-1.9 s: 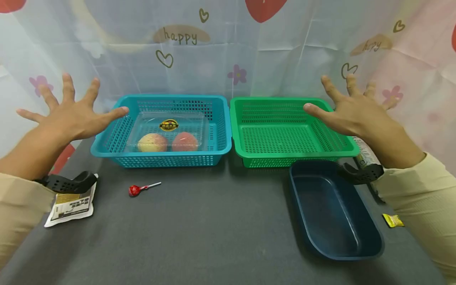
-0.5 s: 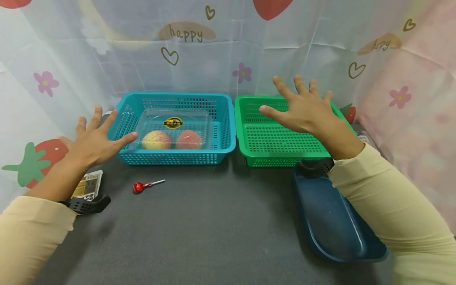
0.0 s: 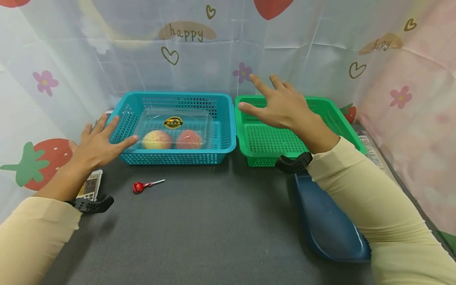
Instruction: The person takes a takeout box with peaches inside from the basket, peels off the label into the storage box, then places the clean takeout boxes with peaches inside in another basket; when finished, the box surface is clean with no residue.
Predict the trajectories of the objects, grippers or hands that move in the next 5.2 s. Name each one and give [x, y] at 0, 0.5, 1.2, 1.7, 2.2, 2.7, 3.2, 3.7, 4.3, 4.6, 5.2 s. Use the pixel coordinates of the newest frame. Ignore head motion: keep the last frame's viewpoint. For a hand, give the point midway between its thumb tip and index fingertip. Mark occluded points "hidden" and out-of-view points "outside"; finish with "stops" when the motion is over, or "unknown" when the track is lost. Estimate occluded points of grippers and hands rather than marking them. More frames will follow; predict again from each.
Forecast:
clear plastic takeout box with two peaches: [173, 131] [173, 131] [173, 131] [173, 131] [173, 131] [172, 129] [171, 128] [173, 125] [177, 119] [183, 117] [193, 116]
round yellow and black label sticker: [174, 122] [174, 122] [174, 122] [174, 122] [174, 122] [172, 121] [171, 119] [172, 117] [179, 107] [184, 105] [196, 101]
left hand: [131, 127] [129, 135] [128, 136] unknown
right hand: [242, 94] [219, 101] [196, 109] [194, 115] [192, 121] [192, 122] [192, 119] [197, 115] [205, 109] [210, 106] [228, 104]

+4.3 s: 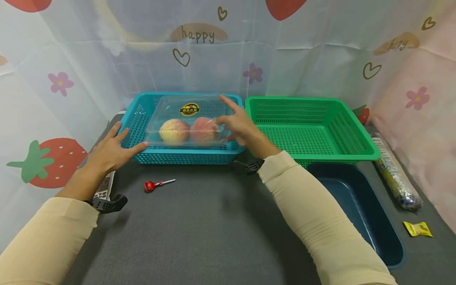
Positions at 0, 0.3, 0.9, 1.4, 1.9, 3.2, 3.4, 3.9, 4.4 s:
clear plastic takeout box with two peaches: [189, 121] [195, 119] [206, 118] [224, 138] [236, 167] [241, 203] stops
round yellow and black label sticker: [190, 109] [195, 107] [208, 103] [226, 122] [238, 150] [240, 187] stops
right hand: [215, 111] [221, 108] [239, 106] [261, 125] [273, 152] [270, 185] stops

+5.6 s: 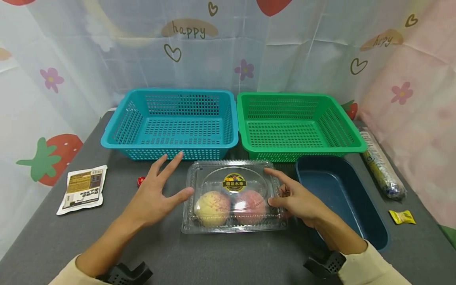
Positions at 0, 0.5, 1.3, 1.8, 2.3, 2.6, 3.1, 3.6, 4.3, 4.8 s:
left hand: [187, 169] [198, 176] [205, 182] stops
right hand: [260, 181] [260, 181] [261, 182] [262, 181] [262, 172] [252, 165] [233, 166] [230, 170] [230, 172] [231, 168]

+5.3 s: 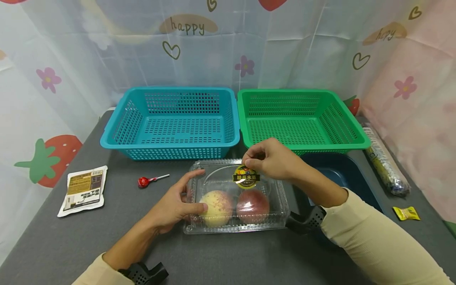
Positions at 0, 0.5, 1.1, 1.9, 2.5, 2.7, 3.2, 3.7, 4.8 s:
round yellow and black label sticker: [247, 177] [268, 175] [302, 180] [329, 192] [327, 196] [326, 199] stops
right hand: [241, 164] [259, 162] [289, 166] [314, 178] [313, 183] [312, 184] [311, 186] [314, 175] [339, 124]

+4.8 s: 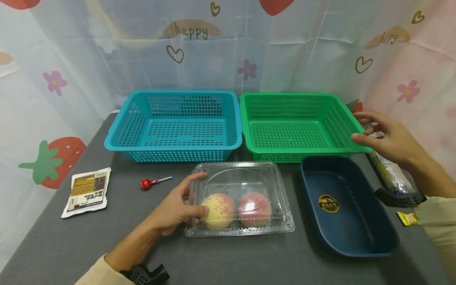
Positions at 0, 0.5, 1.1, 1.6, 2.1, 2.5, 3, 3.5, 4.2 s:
clear plastic takeout box with two peaches: [239, 199] [238, 199] [235, 199] [236, 197] [246, 169] [266, 141] [290, 110] [304, 111] [301, 125]
left hand: [206, 188] [206, 188] [204, 188] [200, 182] [206, 154] [224, 128] [252, 100] [272, 102] [274, 115]
right hand: [342, 127] [341, 134] [340, 140] [340, 141] unknown

